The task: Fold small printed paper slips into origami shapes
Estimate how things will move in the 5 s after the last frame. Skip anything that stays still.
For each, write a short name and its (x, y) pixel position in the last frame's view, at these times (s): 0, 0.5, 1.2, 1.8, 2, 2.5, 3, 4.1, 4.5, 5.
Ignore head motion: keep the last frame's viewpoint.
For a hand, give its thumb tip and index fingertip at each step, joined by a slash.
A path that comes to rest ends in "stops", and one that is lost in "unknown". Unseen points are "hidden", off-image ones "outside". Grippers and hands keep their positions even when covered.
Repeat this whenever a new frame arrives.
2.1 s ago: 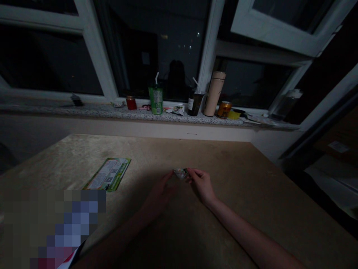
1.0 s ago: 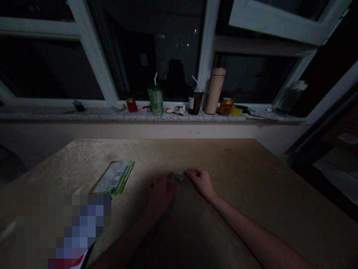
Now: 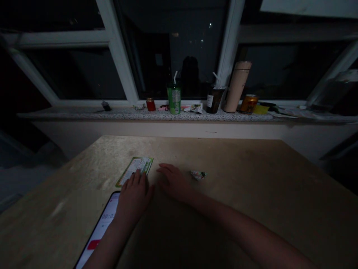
green and white printed paper slip: (136, 170) (137, 171) (137, 171) (140, 172) (148, 173) (165, 184) (188, 199) (212, 209) (212, 207) (209, 204)
left hand: (150, 185)/(144, 175) (142, 191)/(143, 185) (146, 190)/(138, 173) (141, 186)/(146, 179) (142, 184)/(151, 178) (161, 195)/(169, 193) (186, 220)/(194, 216) (198, 224)/(203, 223) (198, 217)/(199, 199) (197, 222)/(200, 196)
right hand: (161, 182)/(157, 171) (142, 193)/(137, 173) (139, 189)/(139, 173) (148, 183)/(142, 181) (153, 183)/(147, 180) (175, 196)/(167, 192) (202, 223)/(195, 217) (227, 237)/(223, 229) (221, 217)/(220, 218) (215, 198)/(211, 197)

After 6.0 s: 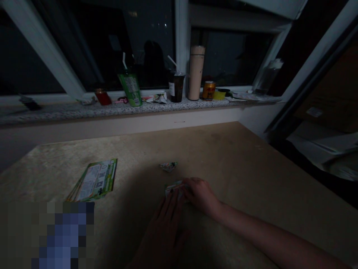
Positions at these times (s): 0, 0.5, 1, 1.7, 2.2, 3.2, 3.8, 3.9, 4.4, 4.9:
left hand: (183, 227)/(185, 196) (184, 227)/(189, 201) (184, 233)/(186, 202) (183, 231)/(186, 200) (183, 232)/(185, 201) (185, 231)/(188, 201) (193, 247)/(186, 201) (192, 246)/(186, 201) (187, 249)/(183, 202) (183, 242)/(177, 211)
right hand: (184, 188)/(182, 188) (183, 191)/(176, 188) (184, 197)/(177, 193) (185, 195)/(177, 192) (185, 196)/(177, 192) (189, 189)/(186, 180) (192, 225)/(180, 198) (196, 233)/(182, 199) (198, 244)/(182, 201) (193, 245)/(181, 205)

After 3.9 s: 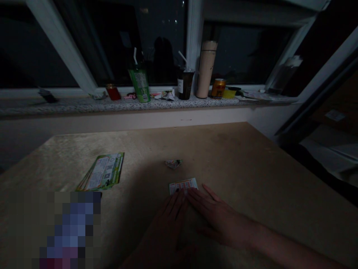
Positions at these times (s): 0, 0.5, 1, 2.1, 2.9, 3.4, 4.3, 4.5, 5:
green and white printed paper slip: (183, 188) (183, 188) (183, 190) (178, 189) (179, 190) (179, 190) (182, 196) (181, 200) (182, 200)
left hand: (193, 243)/(190, 199) (188, 245)/(186, 199) (184, 238)/(180, 208) (183, 251)/(176, 207) (184, 257)/(178, 204) (183, 260)/(178, 205) (177, 227)/(178, 195) (176, 222)/(177, 196) (176, 214)/(180, 210)
right hand: (198, 231)/(186, 197) (200, 242)/(186, 198) (195, 242)/(184, 202) (191, 230)/(180, 199) (197, 217)/(187, 203) (198, 208)/(190, 204) (195, 242)/(182, 235) (196, 227)/(183, 217) (196, 224)/(186, 207)

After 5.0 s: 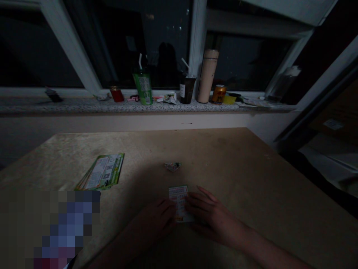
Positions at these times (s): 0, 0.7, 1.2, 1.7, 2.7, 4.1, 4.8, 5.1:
green and white printed paper slip: (180, 203) (180, 197) (175, 195) (174, 193) (175, 192) (178, 196) (179, 194) (180, 193)
left hand: (173, 217)/(178, 214) (172, 197)/(177, 203) (169, 196)/(170, 187) (177, 221)/(181, 200) (180, 230)/(182, 197) (180, 237)/(179, 197) (182, 239)/(181, 197) (182, 240)/(180, 197)
right hand: (193, 228)/(183, 211) (184, 211)/(182, 207) (180, 189)/(177, 192) (180, 187)/(178, 189) (179, 186)/(176, 187) (179, 187)/(176, 180) (189, 219)/(179, 201) (194, 219)/(182, 202)

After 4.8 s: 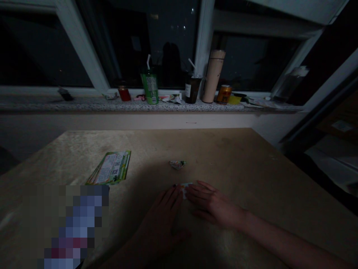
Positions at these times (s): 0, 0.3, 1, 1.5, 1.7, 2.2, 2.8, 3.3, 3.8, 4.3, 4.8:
left hand: (187, 234)/(186, 194) (187, 235)/(185, 194) (186, 238)/(189, 197) (185, 243)/(187, 195) (185, 243)/(186, 194) (181, 222)/(182, 189) (168, 205)/(179, 199) (168, 209)/(180, 201) (167, 212)/(180, 200) (168, 212)/(181, 201) (177, 213)/(180, 202)
right hand: (194, 215)/(184, 198) (199, 216)/(187, 199) (202, 211)/(190, 202) (192, 208)/(180, 190) (190, 207)/(179, 189) (189, 226)/(178, 199) stops

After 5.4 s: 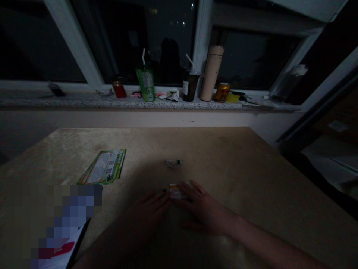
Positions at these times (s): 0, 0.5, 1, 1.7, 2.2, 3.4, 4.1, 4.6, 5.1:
left hand: (158, 213)/(173, 202) (165, 215)/(174, 203) (165, 215)/(173, 202) (168, 216)/(174, 203) (167, 217)/(174, 203) (164, 215)/(174, 202) (164, 212)/(173, 199) (169, 199)/(169, 183) (171, 204)/(179, 193)
right hand: (182, 229)/(172, 200) (184, 223)/(174, 202) (186, 210)/(177, 203) (189, 203)/(182, 202) (188, 208)/(182, 203) (191, 202)/(187, 201) (190, 200)/(186, 199) (187, 200)/(184, 200) (189, 199)/(181, 192)

